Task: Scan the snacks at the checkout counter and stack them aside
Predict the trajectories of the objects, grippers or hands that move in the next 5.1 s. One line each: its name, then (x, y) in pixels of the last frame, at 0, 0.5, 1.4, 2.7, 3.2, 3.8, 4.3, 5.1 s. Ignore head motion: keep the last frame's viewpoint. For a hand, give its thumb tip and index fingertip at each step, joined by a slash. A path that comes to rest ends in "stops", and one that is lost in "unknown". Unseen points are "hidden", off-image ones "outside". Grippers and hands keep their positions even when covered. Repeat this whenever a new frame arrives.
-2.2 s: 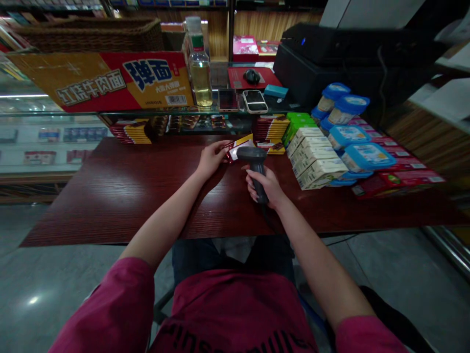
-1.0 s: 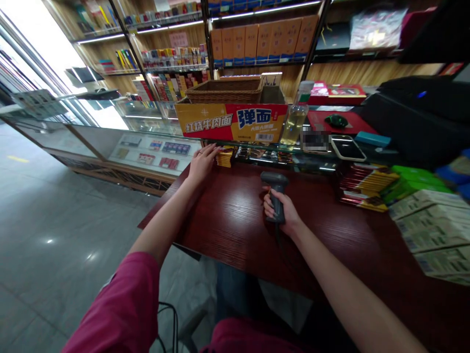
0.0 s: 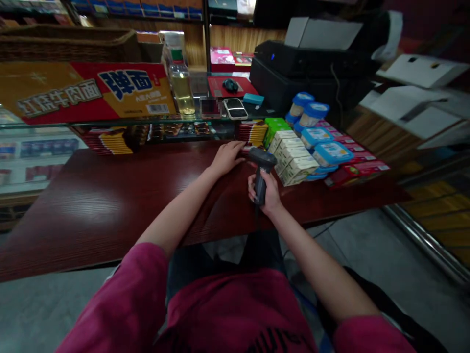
gray barcode scanner: (261, 171) (253, 172) (236, 171) (179, 166) (233, 161) (269, 170) (236, 166) (226, 167)
maroon and yellow snack packet: (248, 149) (226, 150) (210, 149) (101, 132) stops
maroon and yellow snack packet: hidden hidden (255, 153) (255, 153) (255, 153) (248, 153) (216, 153) (205, 148)
left hand: (242, 159)/(247, 143) (213, 150)/(216, 148) (197, 152)/(200, 150) (101, 153)/(108, 133) (144, 153)/(147, 133) (242, 159)/(248, 150) (204, 153)/(206, 152) (191, 151)/(194, 149)
right hand: (260, 167)/(254, 166) (250, 169)/(243, 171) (232, 169)/(229, 171) (172, 164)/(170, 167) (229, 158)/(225, 159) (269, 166)/(259, 166) (233, 162)/(225, 167) (223, 163)/(218, 167)

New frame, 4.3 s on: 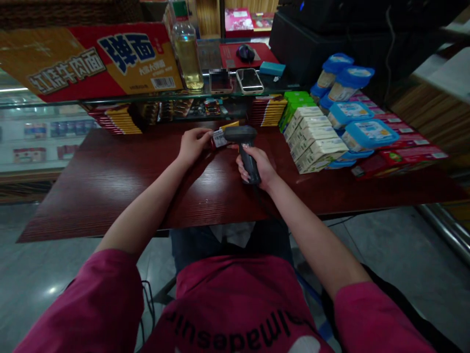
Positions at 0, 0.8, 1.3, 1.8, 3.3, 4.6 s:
gray barcode scanner: (245, 148) (234, 149) (216, 136) (214, 141) (285, 143) (224, 146)
maroon and yellow snack packet: (225, 134) (213, 129) (141, 150) (122, 153) (119, 144) (119, 144)
maroon and yellow snack packet: hidden hidden hidden hidden (274, 94) (201, 132)
left hand: (211, 134)/(214, 133) (198, 132)/(202, 130) (129, 162)/(133, 154) (116, 163)/(120, 151) (260, 108)/(272, 97) (191, 135)/(194, 128)
right hand: (241, 142)/(233, 149) (230, 143)/(225, 149) (210, 131)/(208, 137) (207, 136)/(205, 142) (276, 146)/(275, 138) (216, 151)/(216, 149)

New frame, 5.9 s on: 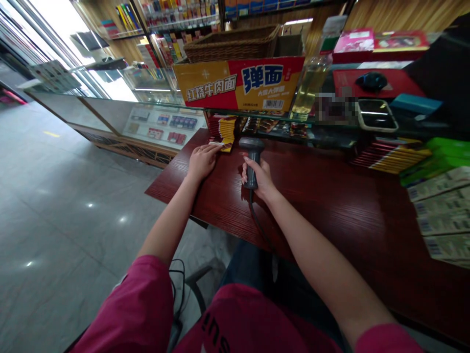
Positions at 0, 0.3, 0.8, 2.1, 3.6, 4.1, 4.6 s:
gray barcode scanner: (252, 158) (253, 158) (313, 159) (331, 182) (248, 163) stops
maroon and yellow snack packet: hidden hidden hidden (308, 152) (217, 144) (218, 141) (220, 142)
left hand: (215, 155)/(223, 145) (217, 155)/(221, 142) (265, 164)/(281, 149) (293, 152)/(295, 149) (203, 145)/(209, 142) (201, 148)/(210, 140) (213, 154)/(222, 143)
right hand: (243, 157)/(245, 156) (245, 157)/(246, 155) (300, 157)/(306, 156) (326, 184)/(318, 180) (238, 162)/(240, 161) stops

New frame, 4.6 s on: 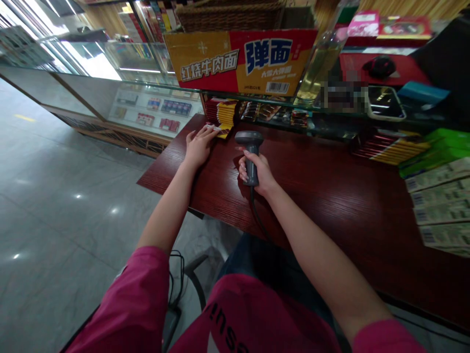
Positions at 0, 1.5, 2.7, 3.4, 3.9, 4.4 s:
gray barcode scanner: (250, 153) (416, 182) (314, 166) (278, 156) (270, 156) (326, 164)
maroon and yellow snack packet: hidden (390, 138) (284, 129) (215, 126) (216, 126) (219, 124)
left hand: (211, 142)/(220, 131) (360, 141)/(371, 136) (270, 135)/(272, 132) (203, 134)/(207, 129) (207, 141)/(216, 127) (211, 142)/(216, 120)
right hand: (241, 150)/(241, 150) (399, 183)/(387, 174) (305, 172)/(297, 164) (269, 161)/(265, 154) (261, 159)/(258, 154) (314, 165)/(309, 158)

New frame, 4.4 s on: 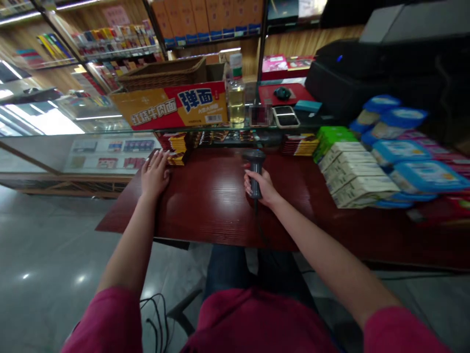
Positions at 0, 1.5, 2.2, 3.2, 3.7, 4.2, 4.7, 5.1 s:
gray barcode scanner: (256, 169) (251, 170) (251, 172) (205, 167) (205, 168) (272, 163) (316, 174) (306, 172)
maroon and yellow snack packet: hidden (238, 154) (217, 150) (171, 157) stops
maroon and yellow snack packet: hidden hidden hidden hidden hidden (304, 141) (309, 141) (261, 148)
left hand: (168, 172)/(169, 153) (229, 157)/(231, 155) (201, 157)/(207, 148) (164, 173)/(172, 159) (170, 171)/(176, 155) (240, 169)/(249, 152) (282, 154)/(295, 144) (246, 148)/(251, 144)
right hand: (246, 171)/(246, 166) (242, 171)/(244, 173) (243, 176)/(243, 173) (196, 169)/(199, 170) (196, 169)/(199, 170) (262, 165)/(264, 163) (308, 173)/(303, 170) (296, 174)/(293, 171)

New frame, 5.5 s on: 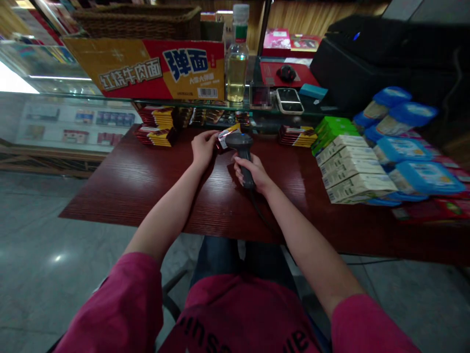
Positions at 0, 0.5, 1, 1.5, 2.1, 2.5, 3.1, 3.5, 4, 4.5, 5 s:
gray barcode scanner: (242, 154) (246, 155) (229, 152) (200, 148) (195, 149) (254, 150) (315, 156) (280, 159) (245, 157) (245, 158) (205, 154)
maroon and yellow snack packet: (228, 135) (226, 138) (188, 152) (153, 131) (153, 132) (154, 129) (154, 129) (154, 129) (154, 129) (154, 129) hidden
maroon and yellow snack packet: hidden hidden hidden hidden hidden (300, 129) (310, 130) (260, 138) (232, 137) (225, 129) (145, 121)
left hand: (216, 135)/(219, 132) (214, 138)/(216, 122) (174, 154)/(183, 145) (140, 142)/(149, 134) (150, 148)/(158, 134) (169, 149)/(179, 134) (277, 144)/(290, 131) (238, 136)/(239, 134) (218, 136)/(219, 134) (209, 133)/(210, 130) (137, 133)/(140, 127)
right hand: (233, 157)/(235, 157) (238, 158)/(238, 156) (218, 154)/(221, 152) (191, 146)/(192, 148) (183, 147)/(188, 150) (248, 146)/(246, 144) (312, 152)/(305, 153) (278, 157)/(271, 159) (240, 151)/(242, 157) (241, 152)/(242, 158) (195, 146)/(204, 155)

